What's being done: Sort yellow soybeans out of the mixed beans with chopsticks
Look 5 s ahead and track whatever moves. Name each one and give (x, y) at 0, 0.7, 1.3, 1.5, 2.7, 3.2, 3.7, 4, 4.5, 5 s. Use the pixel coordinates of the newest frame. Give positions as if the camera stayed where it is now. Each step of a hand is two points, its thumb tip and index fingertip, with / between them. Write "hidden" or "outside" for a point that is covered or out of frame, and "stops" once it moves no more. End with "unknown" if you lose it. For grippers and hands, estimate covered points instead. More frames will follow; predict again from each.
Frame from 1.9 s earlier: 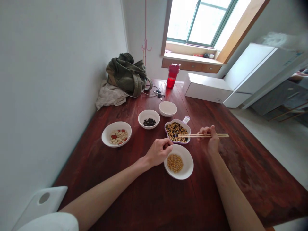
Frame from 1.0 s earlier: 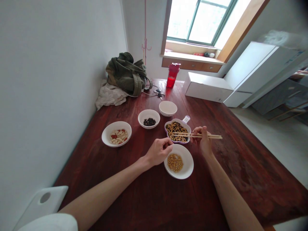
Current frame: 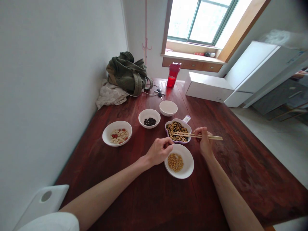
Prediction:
right hand: (205, 128)/(196, 136) (211, 128)/(199, 136) (210, 128)/(199, 137) (210, 127)/(198, 137) (212, 128)/(199, 137) (211, 127)/(198, 135) (210, 127)/(198, 135) stops

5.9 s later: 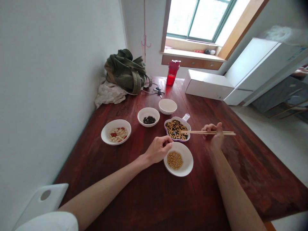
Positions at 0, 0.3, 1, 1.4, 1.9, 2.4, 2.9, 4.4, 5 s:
right hand: (222, 122)/(210, 134) (219, 122)/(205, 134) (212, 124)/(204, 135) (211, 124)/(204, 136) (211, 124)/(203, 135) (218, 123)/(210, 135) (216, 122)/(210, 135) (210, 124)/(202, 134) (210, 124)/(201, 134)

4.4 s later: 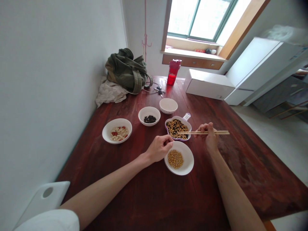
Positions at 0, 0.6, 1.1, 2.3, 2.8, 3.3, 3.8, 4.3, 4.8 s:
pair of wooden chopsticks: (204, 133) (203, 133) (207, 133) (209, 133) (200, 139) (204, 137) (208, 135) (206, 134) (203, 134)
right hand: (211, 123)/(203, 133) (210, 124)/(202, 133) (216, 123)/(206, 134) (218, 124)/(202, 133) (197, 130)/(191, 140) (205, 127)/(198, 139) (214, 125)/(199, 135) (213, 126)/(200, 132) (208, 126)/(196, 133)

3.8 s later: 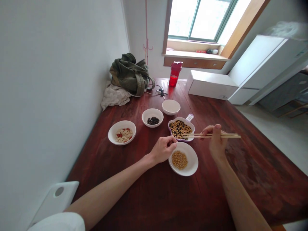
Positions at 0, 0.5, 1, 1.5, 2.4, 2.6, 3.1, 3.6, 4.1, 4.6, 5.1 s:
pair of wooden chopsticks: (212, 135) (210, 134) (207, 134) (209, 133) (213, 133) (208, 134) (208, 132) (204, 132) (205, 132) (207, 134) (209, 131)
right hand: (218, 125)/(203, 135) (217, 125)/(204, 132) (212, 126)/(200, 133) (214, 125)/(202, 132) (213, 125)/(204, 133) (206, 125)/(199, 134) (216, 123)/(204, 131) (209, 124)/(201, 130) (213, 123)/(203, 131) (218, 122)/(210, 134) (219, 122)/(210, 130)

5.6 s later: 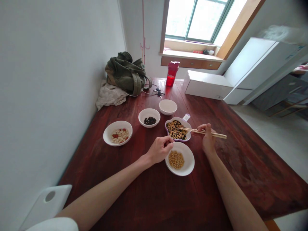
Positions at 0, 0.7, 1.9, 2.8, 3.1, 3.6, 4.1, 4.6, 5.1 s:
right hand: (209, 124)/(199, 131) (207, 125)/(198, 131) (212, 123)/(201, 130) (208, 124)/(198, 131) (210, 125)/(198, 132) (213, 125)/(201, 132) (209, 125)/(199, 133) (204, 127)/(197, 137) (216, 124)/(204, 133)

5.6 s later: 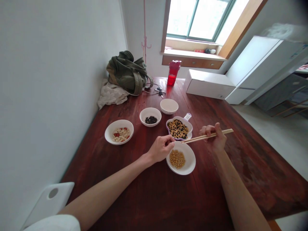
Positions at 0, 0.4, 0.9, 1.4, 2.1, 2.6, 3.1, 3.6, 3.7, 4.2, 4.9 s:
pair of wooden chopsticks: (207, 136) (210, 132) (208, 133) (207, 133) (207, 133) (210, 133) (207, 135) (199, 134) (199, 134) stops
right hand: (219, 123)/(210, 137) (222, 122)/(209, 134) (219, 123)/(207, 135) (217, 123)/(205, 135) (215, 124)/(203, 135) (221, 123)/(208, 134) (220, 122)/(209, 135) (207, 126)/(196, 135) (207, 126)/(195, 135) (201, 127)/(191, 135) (203, 126)/(194, 135)

